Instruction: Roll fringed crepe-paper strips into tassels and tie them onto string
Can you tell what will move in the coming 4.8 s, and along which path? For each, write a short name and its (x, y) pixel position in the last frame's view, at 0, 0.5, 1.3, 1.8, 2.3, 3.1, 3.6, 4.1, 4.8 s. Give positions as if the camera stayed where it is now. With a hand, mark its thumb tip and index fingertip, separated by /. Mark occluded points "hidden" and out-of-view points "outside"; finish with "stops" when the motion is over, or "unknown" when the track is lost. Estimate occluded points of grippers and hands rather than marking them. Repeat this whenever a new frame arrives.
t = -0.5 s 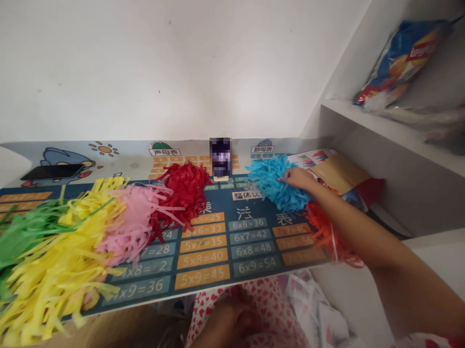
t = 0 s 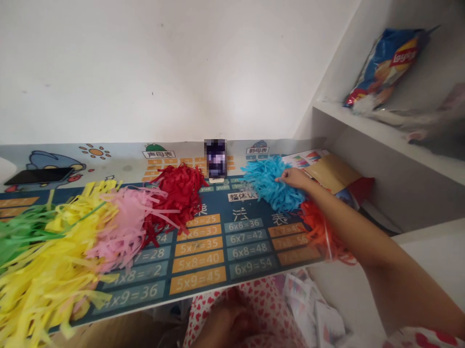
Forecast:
blue fringed crepe-paper strip: hidden (283, 177) (312, 117) (230, 226) (223, 246) (234, 246) (235, 239) (242, 242) (234, 242)
left hand: (251, 324)/(252, 327) (250, 325)/(252, 328) (245, 326)/(251, 322) (254, 262)/(251, 254) (219, 258)/(201, 239) (212, 258)/(226, 235) (216, 265)/(230, 243) (229, 261)/(238, 248) (189, 270)/(201, 241)
right hand: (278, 180)/(285, 181) (287, 170)/(290, 173) (327, 82)/(335, 91) (238, 246)/(235, 248) (241, 257)/(240, 260) (221, 312)/(216, 318) unknown

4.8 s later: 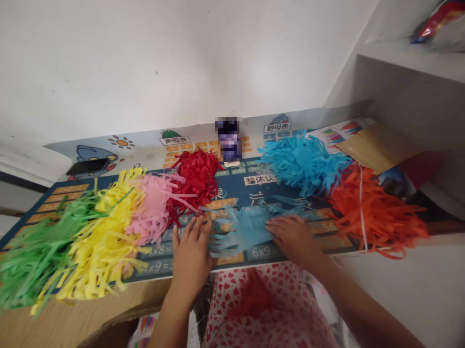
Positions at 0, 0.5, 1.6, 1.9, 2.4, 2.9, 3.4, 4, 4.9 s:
blue fringed crepe-paper strip: (250, 225) (255, 223) (247, 219) (247, 219) (255, 216) (254, 217) (252, 217) (252, 215) (250, 213)
left hand: (206, 248)/(216, 223) (250, 242)/(257, 230) (235, 218)/(230, 222) (235, 217)/(230, 222) (240, 222)/(243, 220) (239, 232)/(240, 230) (239, 226)/(243, 222) (234, 221)/(241, 218) (236, 215)/(235, 219)
right hand: (272, 233)/(264, 229) (272, 236)/(266, 236) (258, 212)/(263, 215) (258, 211)/(263, 213) (259, 209)/(264, 202) (268, 220)/(269, 223) (264, 228)/(265, 221) (265, 223)/(266, 217) (261, 206)/(268, 211)

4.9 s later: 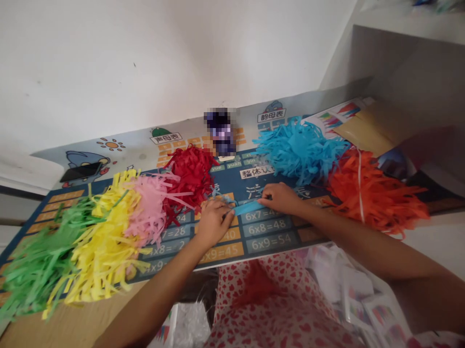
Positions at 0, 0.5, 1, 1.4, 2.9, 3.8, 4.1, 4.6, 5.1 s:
left hand: (233, 210)/(233, 214) (233, 209)/(230, 215) (237, 213)/(239, 214) (243, 215)/(239, 213) (231, 212)/(229, 214) (237, 212)/(236, 214) (237, 211)/(237, 214) (232, 212)/(233, 214) (231, 211)/(229, 212)
right hand: (258, 200)/(266, 204) (257, 200)/(265, 203) (262, 198)/(261, 197) (257, 201)/(260, 203) (260, 203)/(267, 203) (258, 201)/(261, 203) (245, 210)/(247, 211) (259, 207)/(263, 206) (259, 205)/(263, 205)

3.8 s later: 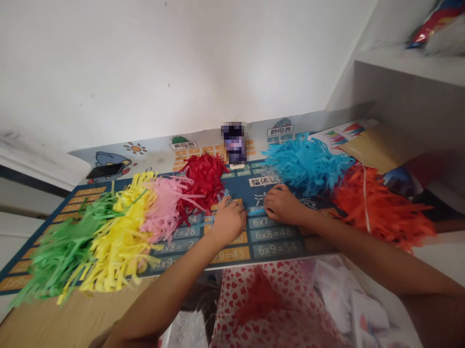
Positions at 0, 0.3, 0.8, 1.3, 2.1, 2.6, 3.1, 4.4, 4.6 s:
blue fringed crepe-paper strip: (256, 212) (248, 212) (255, 215) (254, 215) (257, 210) (258, 218) (270, 259) (238, 267) (239, 264)
left hand: (245, 217)/(244, 219) (245, 216)/(245, 218) (240, 217)/(241, 219) (240, 215)/(238, 217) (255, 218)/(251, 219) (254, 219)/(257, 218) (255, 243)/(263, 240) (233, 223)/(233, 228) (237, 225)/(236, 232)
right hand: (266, 208)/(268, 210) (253, 215)/(255, 217) (266, 213)/(270, 214) (267, 212)/(270, 212) (263, 215)/(267, 216) (263, 221)/(264, 222) (262, 248)/(266, 251) (267, 182)/(262, 183) (267, 183)/(264, 185)

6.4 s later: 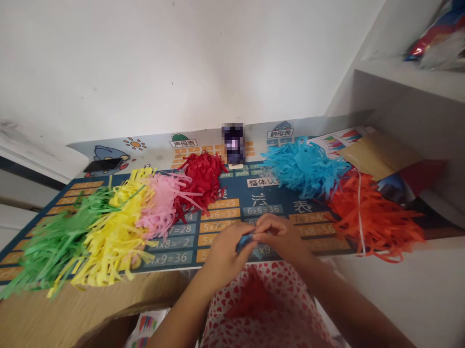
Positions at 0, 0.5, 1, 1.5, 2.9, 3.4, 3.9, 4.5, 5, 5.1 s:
blue fringed crepe-paper strip: (245, 242) (242, 254) (244, 259) (251, 260) (261, 260) (257, 261) (250, 257) (236, 266) stops
white string: (360, 212) (360, 212) (360, 212) (360, 212) (360, 212) (356, 200) (339, 216) (307, 243) (245, 237) (245, 237)
left hand: (255, 241)/(256, 231) (248, 235)/(248, 236) (248, 233)/(248, 235) (249, 234)/(253, 234) (258, 239)/(257, 241) (261, 240)/(258, 243) (251, 231)/(253, 237) (234, 235)/(233, 237) stops
right hand: (253, 235)/(257, 237) (253, 235)/(252, 232) (254, 232)/(250, 232) (257, 230)/(254, 233) (263, 235)/(257, 236) (343, 134)/(348, 135) unknown

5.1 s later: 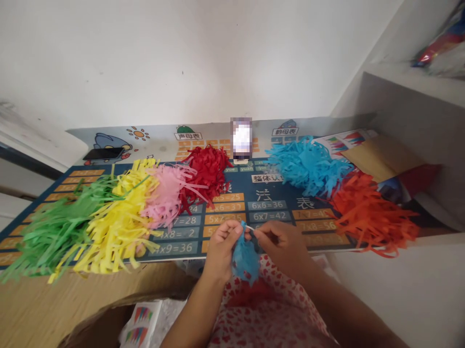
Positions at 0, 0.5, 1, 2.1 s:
blue fringed crepe-paper strip: (246, 256) (244, 248) (251, 261) (225, 275)
white string: (251, 229) (251, 234) (258, 239) (430, 186)
left hand: (243, 226)/(241, 231) (251, 237)/(248, 237) (255, 240)/(255, 246) (263, 279)/(264, 280)

